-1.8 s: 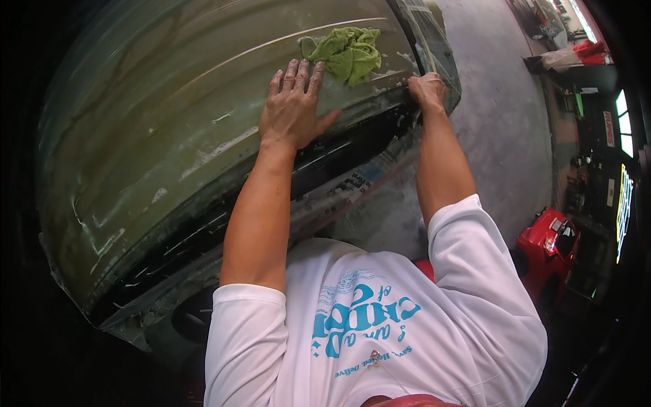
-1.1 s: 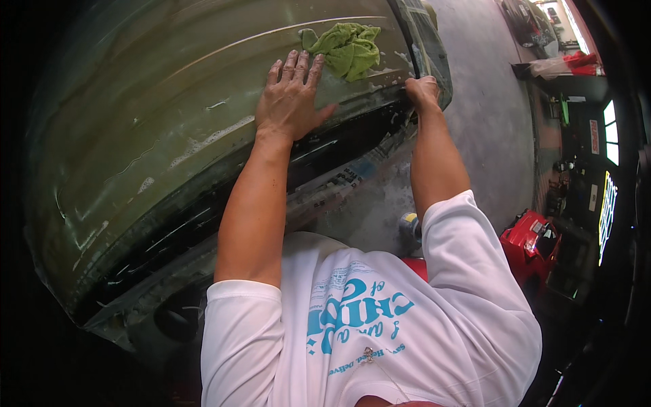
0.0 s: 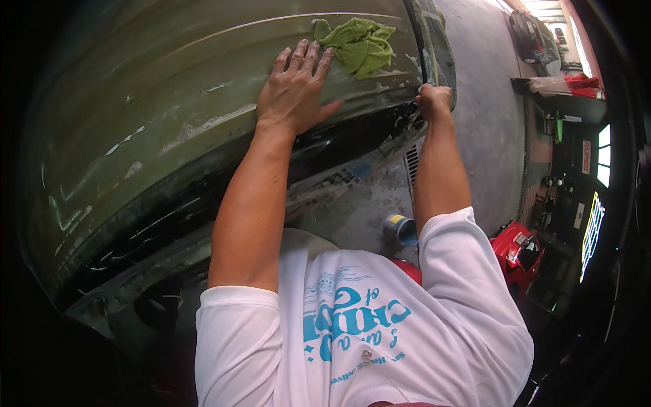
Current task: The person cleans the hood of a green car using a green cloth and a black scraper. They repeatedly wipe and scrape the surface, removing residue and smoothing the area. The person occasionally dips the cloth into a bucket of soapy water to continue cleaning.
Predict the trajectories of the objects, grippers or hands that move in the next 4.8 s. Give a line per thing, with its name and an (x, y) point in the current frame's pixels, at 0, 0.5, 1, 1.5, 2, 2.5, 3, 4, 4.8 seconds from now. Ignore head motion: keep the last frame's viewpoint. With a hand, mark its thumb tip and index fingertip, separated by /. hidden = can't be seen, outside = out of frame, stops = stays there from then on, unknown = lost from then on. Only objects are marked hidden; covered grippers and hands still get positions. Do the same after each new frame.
black sanding scraper: (421, 91) (427, 88) (460, 97) (362, 95) (387, 75) (407, 80) (403, 78) stops
left hand: (337, 97)/(330, 48) (337, 97)/(328, 48) (335, 96)/(325, 47) (321, 91)/(323, 46) (389, 89)/(377, 76) (410, 88)/(404, 72) (406, 85)/(398, 73) (401, 84)/(391, 77) (399, 83)/(389, 78)
right hand: (422, 87)/(422, 89) (427, 88)/(430, 89) (449, 92)/(454, 90) (358, 101)/(372, 86) (426, 92)/(437, 81) (423, 97)/(442, 88) (422, 97)/(440, 88) (419, 94)/(427, 87) (421, 93)/(427, 88)

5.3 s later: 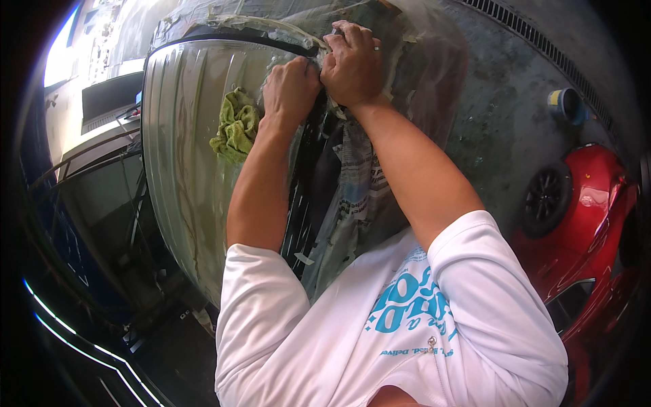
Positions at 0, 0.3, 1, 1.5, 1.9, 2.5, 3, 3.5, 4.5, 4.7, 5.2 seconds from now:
black sanding scraper: (309, 66) (309, 67) (309, 68) (305, 76) (304, 76) (302, 81) (311, 61) (296, 69) (309, 64) stops
left hand: (310, 70)/(304, 76) (310, 70)/(303, 74) (310, 72)/(302, 76) (307, 76)/(301, 80) (306, 80)/(299, 82) (306, 80)/(299, 82) (310, 68)/(302, 72) (303, 69)/(293, 69) (305, 78)/(302, 76) stops

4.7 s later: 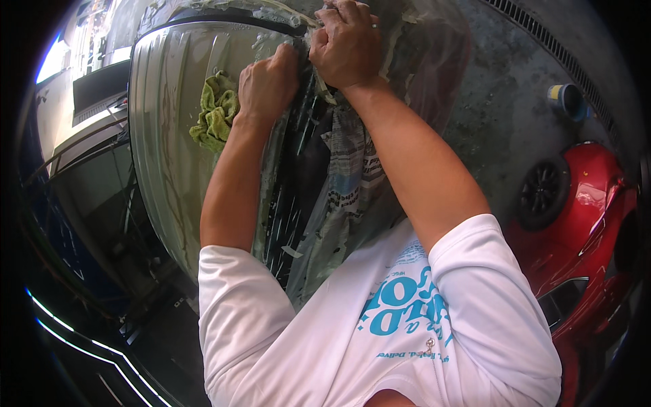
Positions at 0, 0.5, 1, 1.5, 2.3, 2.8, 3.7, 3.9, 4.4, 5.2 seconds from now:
black sanding scraper: (295, 49) (294, 46) (296, 46) (268, 61) (285, 66) (271, 75) (301, 46) (294, 44) (298, 40) (293, 55)
left hand: (290, 59)/(288, 59) (293, 60)/(288, 61) (291, 58)/(288, 60) (279, 71)/(269, 66) (291, 70)/(295, 54) (275, 78)/(272, 79) (300, 51)/(291, 57) stops
right hand: (317, 29)/(318, 15) (318, 29)/(318, 16) (318, 30)/(318, 16) (322, 29)/(320, 13) (327, 27)/(322, 12) (330, 25)/(322, 14) (326, 29)/(321, 15) (329, 25)/(322, 13) (321, 30)/(318, 16) (320, 32)/(320, 18)

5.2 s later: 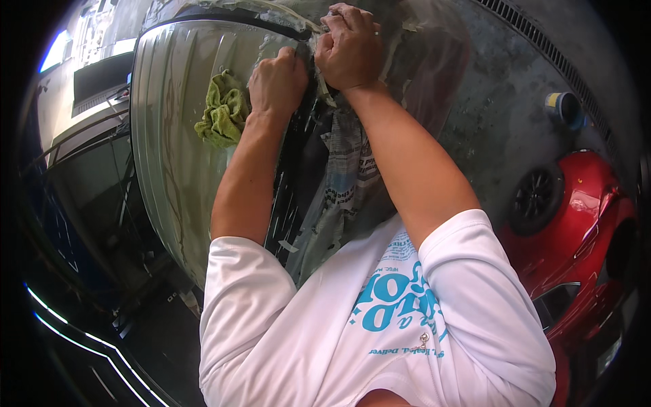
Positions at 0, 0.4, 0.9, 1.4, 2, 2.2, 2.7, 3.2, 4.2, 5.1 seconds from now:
black sanding scraper: (297, 53) (302, 32) (301, 45) (302, 35) (295, 50) (296, 47) (298, 45) (303, 40) (287, 44) (277, 255)
left hand: (300, 51)/(292, 54) (302, 42)/(294, 44) (302, 48)/(294, 50) (300, 48)/(293, 50) (300, 51)/(293, 56) (299, 53)/(291, 56) (301, 49)/(293, 53) (305, 52)/(299, 56) (290, 43)/(288, 52) (249, 253)/(264, 248)
right hand: (324, 32)/(325, 18) (323, 28)/(323, 16) (328, 29)/(325, 15) (323, 30)/(322, 17) (325, 28)/(325, 15) (326, 30)/(325, 16) (331, 25)/(325, 12) (341, 26)/(334, 13) (348, 20)/(340, 10) (377, 16)/(365, 3)

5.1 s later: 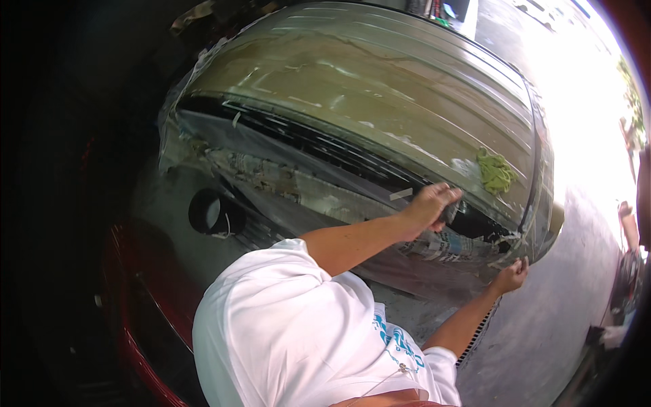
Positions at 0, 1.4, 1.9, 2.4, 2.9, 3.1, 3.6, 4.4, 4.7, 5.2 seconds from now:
black sanding scraper: (451, 211) (445, 264) (444, 260) (447, 257) (449, 256) (447, 267) (442, 261) (446, 303) (433, 313) (432, 319)
left hand: (459, 190)/(454, 200) (444, 268)/(445, 264) (446, 258)/(440, 259) (451, 250)/(455, 239) (448, 281)/(453, 242) (449, 284)/(459, 258) (441, 230)/(444, 248) (456, 302)/(451, 298) (450, 296)/(442, 294) (488, 378)/(489, 364)
right hand: (520, 263)/(524, 257) (457, 275)/(447, 274) (459, 268)/(450, 264) (462, 275)/(452, 264) (445, 278)/(450, 264) (443, 280)/(449, 268) (434, 280)/(442, 273) (439, 309)/(444, 302) (430, 318)/(434, 310) (425, 324)/(429, 321)

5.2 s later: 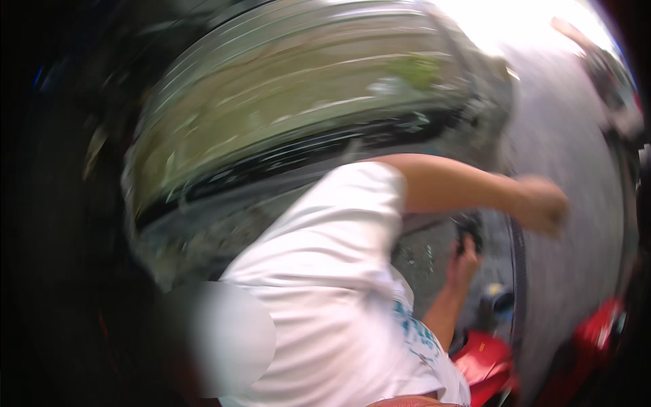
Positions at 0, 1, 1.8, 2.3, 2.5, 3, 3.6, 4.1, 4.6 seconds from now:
black sanding scraper: (467, 232) (482, 83) (458, 87) (453, 80) (440, 85) (474, 82) (461, 91) (459, 87) (465, 86)
left hand: (553, 240)/(544, 229) (418, 108)/(418, 73) unknown
right hand: (465, 240)/(466, 235) (481, 87)/(488, 78) (458, 97)/(464, 86) (455, 78)/(455, 76) (443, 83)/(453, 69) (472, 87)/(474, 78) (464, 101)/(465, 89) (455, 96)/(465, 83) (459, 98)/(464, 84)

